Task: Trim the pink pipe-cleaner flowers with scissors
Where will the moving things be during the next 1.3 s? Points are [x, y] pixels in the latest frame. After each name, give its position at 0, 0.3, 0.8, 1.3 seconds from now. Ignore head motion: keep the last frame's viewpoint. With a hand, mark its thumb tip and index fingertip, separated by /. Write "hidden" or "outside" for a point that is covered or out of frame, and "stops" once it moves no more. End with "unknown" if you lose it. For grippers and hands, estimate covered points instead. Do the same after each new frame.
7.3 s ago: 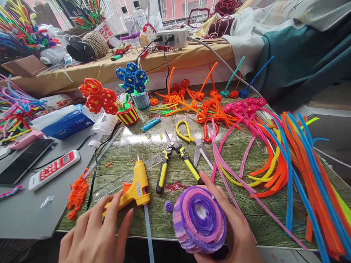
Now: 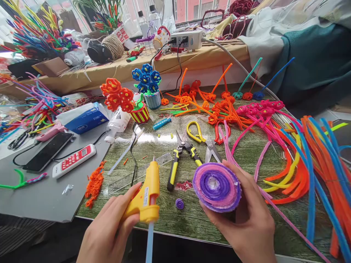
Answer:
yellow hot glue gun: [149, 196] [151, 188] [151, 184] [151, 184]
purple and pink pipe-cleaner pot: [216, 188] [222, 191] [217, 194] [209, 202]
small purple pipe-cleaner coil: [179, 204] [179, 204] [184, 210] [200, 209]
left hand: [137, 212]/[140, 185] [143, 206]/[145, 185] [175, 210]/[180, 210] [184, 203]/[194, 202]
right hand: [206, 197]/[222, 167] [211, 200]/[228, 169] [209, 204]/[222, 171] [211, 217]/[211, 176]

